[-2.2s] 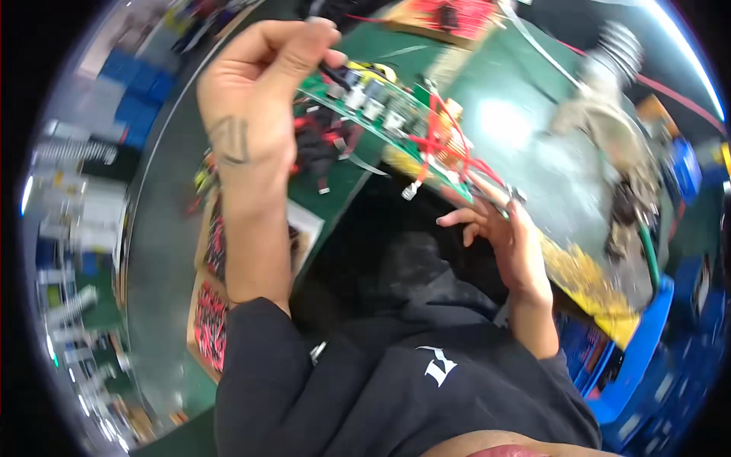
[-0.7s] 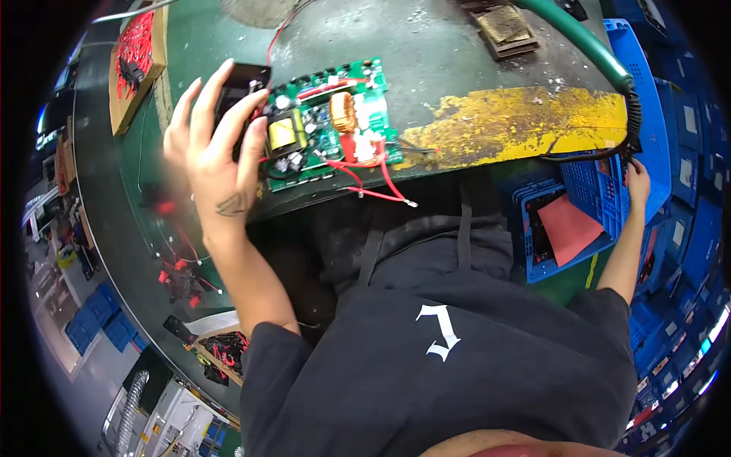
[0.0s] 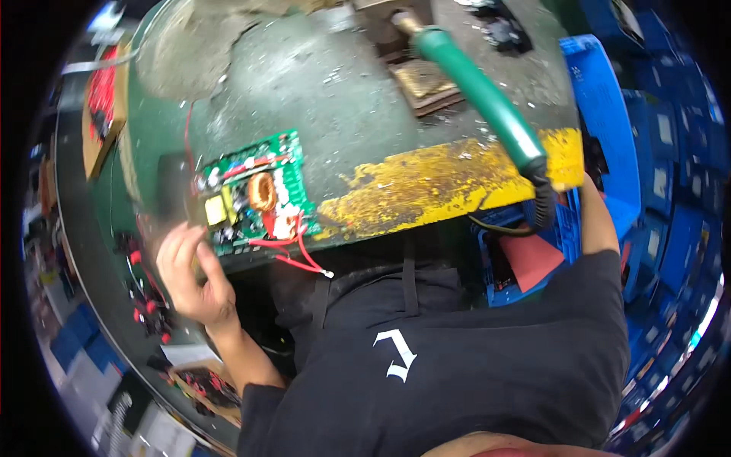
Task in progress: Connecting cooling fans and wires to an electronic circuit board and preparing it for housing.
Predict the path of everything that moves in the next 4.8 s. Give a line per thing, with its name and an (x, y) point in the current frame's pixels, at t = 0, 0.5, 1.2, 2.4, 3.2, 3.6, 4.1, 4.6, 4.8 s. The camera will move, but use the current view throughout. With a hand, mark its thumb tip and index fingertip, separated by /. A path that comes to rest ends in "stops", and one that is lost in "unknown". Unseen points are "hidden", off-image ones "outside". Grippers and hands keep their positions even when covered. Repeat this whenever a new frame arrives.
black power socket panel: hidden hidden hidden (574, 338) (389, 185) (387, 191) (395, 172) (368, 205) (377, 210)
left hand: (200, 237)/(199, 224) (289, 273)/(310, 245) (325, 273)/(316, 261) (270, 251)/(268, 232) (348, 262)/(342, 254) (321, 253)/(328, 242) (334, 262)/(344, 251) (325, 247)/(335, 238) (318, 239)/(329, 231)
right hand: (549, 150)/(555, 143) (554, 158)/(556, 147) (551, 167)/(552, 156) (590, 356)/(549, 306) (393, 191)/(375, 165) (394, 194)/(376, 164) (389, 183)/(371, 131) (372, 227)/(379, 190) (396, 251)/(383, 196)

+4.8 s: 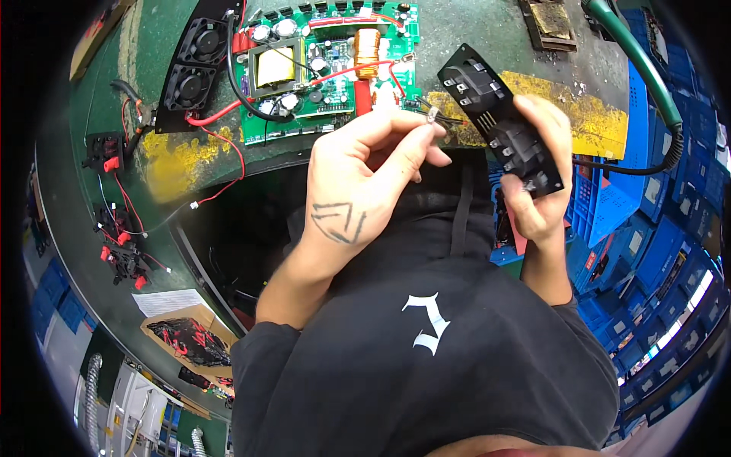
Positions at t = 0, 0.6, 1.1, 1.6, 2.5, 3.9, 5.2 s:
black power socket panel: (500, 121) (465, 127) (484, 123) (482, 124) (481, 125) (499, 115) (497, 111)
left hand: (430, 134)/(438, 130) (420, 143)/(425, 134) (434, 146)/(440, 143) (436, 143)/(441, 127) (442, 140)/(438, 122) (456, 156)/(456, 139) (467, 162)/(461, 144)
right hand: (503, 172)/(519, 107) (496, 152)/(484, 101) (505, 146)/(500, 89) (515, 142)/(486, 67) (498, 144)/(484, 71) (516, 120)/(493, 51) (530, 114)/(510, 42)

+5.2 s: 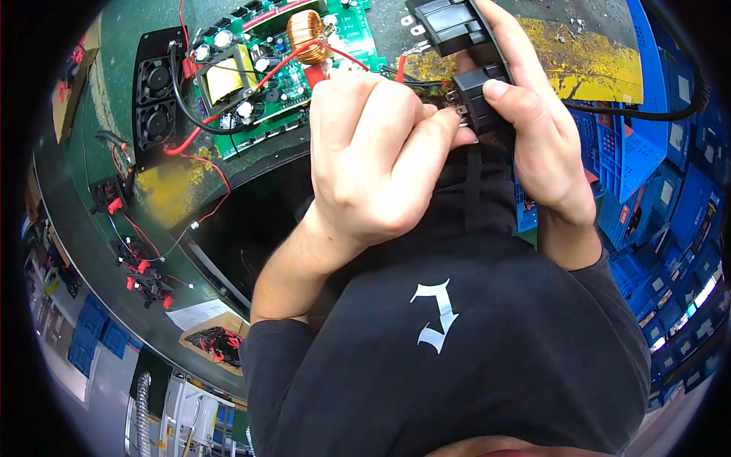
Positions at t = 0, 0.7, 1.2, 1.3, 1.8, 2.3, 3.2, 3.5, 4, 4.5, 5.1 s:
black power socket panel: (471, 63) (490, 49) (485, 64) (480, 65) (474, 64) (470, 76) (474, 58) (470, 59) (460, 59) stops
left hand: (452, 130)/(437, 111) (312, 66)/(284, 30) (390, 64)/(386, 47) (388, 66)/(384, 44) (390, 70)/(388, 51) (399, 68)/(390, 55) (387, 172)/(395, 116) (407, 150)/(414, 112) (411, 130)/(419, 108) (407, 114)/(404, 102) (406, 120)/(407, 102)
right hand: (506, 58)/outside (507, 76)/outside (521, 95)/(481, 14) (520, 100)/(478, 14) (515, 101)/(474, 17) (503, 118)/(469, 38) (513, 87)/(470, 26) (508, 84)/(460, 19) (496, 86)/(448, 16) (494, 89)/(447, 17) (499, 88)/(453, 14)

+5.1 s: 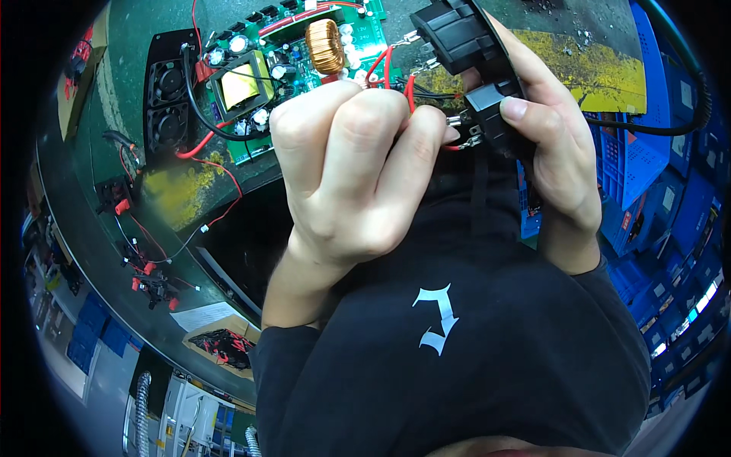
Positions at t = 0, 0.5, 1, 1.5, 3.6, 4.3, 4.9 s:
black power socket panel: (477, 73) (477, 73) (476, 73) (474, 77) (445, 61) (438, 64) (440, 69)
left hand: (424, 131)/(426, 115) (432, 130)/(436, 113) (433, 132)/(434, 114) (437, 135)/(431, 116) (415, 148)/(409, 123) (414, 137)/(404, 125) (415, 136)/(407, 127)
right hand: (515, 104)/(470, 26) (515, 101)/(473, 25) (516, 99)/(476, 26) (508, 108)/(474, 27) (473, 41)/outside (452, 27)/outside (473, 81)/outside

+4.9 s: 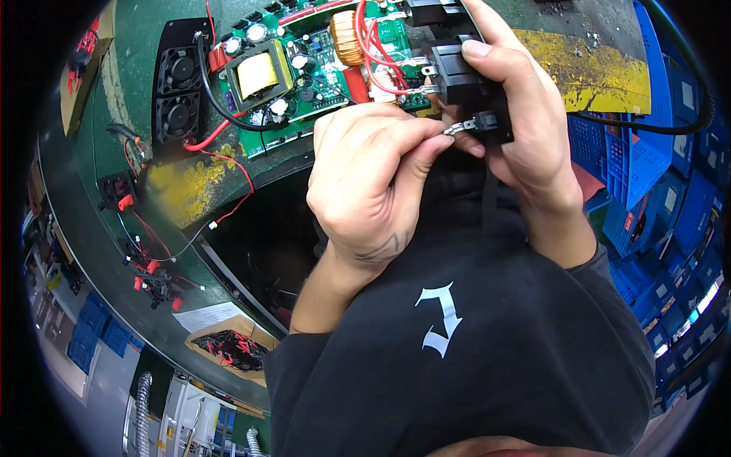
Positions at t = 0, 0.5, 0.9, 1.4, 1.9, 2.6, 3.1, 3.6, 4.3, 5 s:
black power socket panel: (463, 63) (455, 64) (449, 60) (460, 50) (456, 48) (461, 46) (465, 38) (471, 39) (469, 40) (463, 42)
left hand: (432, 131)/(425, 122) (446, 132)/(435, 120) (447, 141)/(436, 127) (279, 149)/(247, 144) (274, 110)/(254, 105) (197, 119)/(192, 108) (281, 150)/(269, 149) (287, 178)/(282, 165) (242, 133)/(231, 125) (274, 118)/(258, 117)
right hand: (492, 76)/outside (456, 48)/outside (448, 47)/outside (480, 48)/outside (479, 52)/outside (484, 52)/outside (491, 40)/outside (499, 43)/outside (492, 43)/outside (491, 45)/outside

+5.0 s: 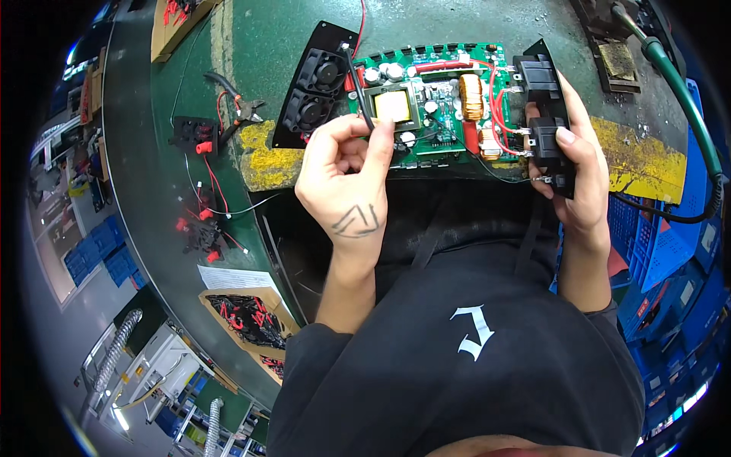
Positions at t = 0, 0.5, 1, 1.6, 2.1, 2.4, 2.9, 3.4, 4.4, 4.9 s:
green circuit board with wires: (432, 103) (432, 103) (432, 103) (432, 103) (432, 103) (432, 103) (432, 103) (432, 103) (435, 108) (151, 153)
black dual-fan panel: (315, 87) (315, 87) (315, 87) (315, 87) (315, 87) (315, 87) (315, 87) (315, 87) (339, 51) hidden
black power socket panel: (546, 118) (547, 117) (547, 119) (552, 140) (546, 146) (552, 153) (546, 152) (552, 157) (548, 125) (326, 100)
left hand: (383, 127)/(370, 121) (370, 120)/(327, 82) (392, 132)/(388, 119) (520, 193)/(510, 187) (517, 191)/(506, 188) (521, 191)/(519, 177) (524, 206)/(526, 185) (526, 205)/(526, 188) (351, 86)/(311, 76) unknown
right hand: (566, 128)/(543, 69) (566, 130)/(541, 72) (565, 129)/(539, 73) (557, 124)/(535, 73) (553, 131)/(539, 73) (565, 175)/(560, 82) (568, 189)/(568, 89) (583, 179)/(564, 84) (560, 138)/(562, 71) (383, 118)/(343, 54)

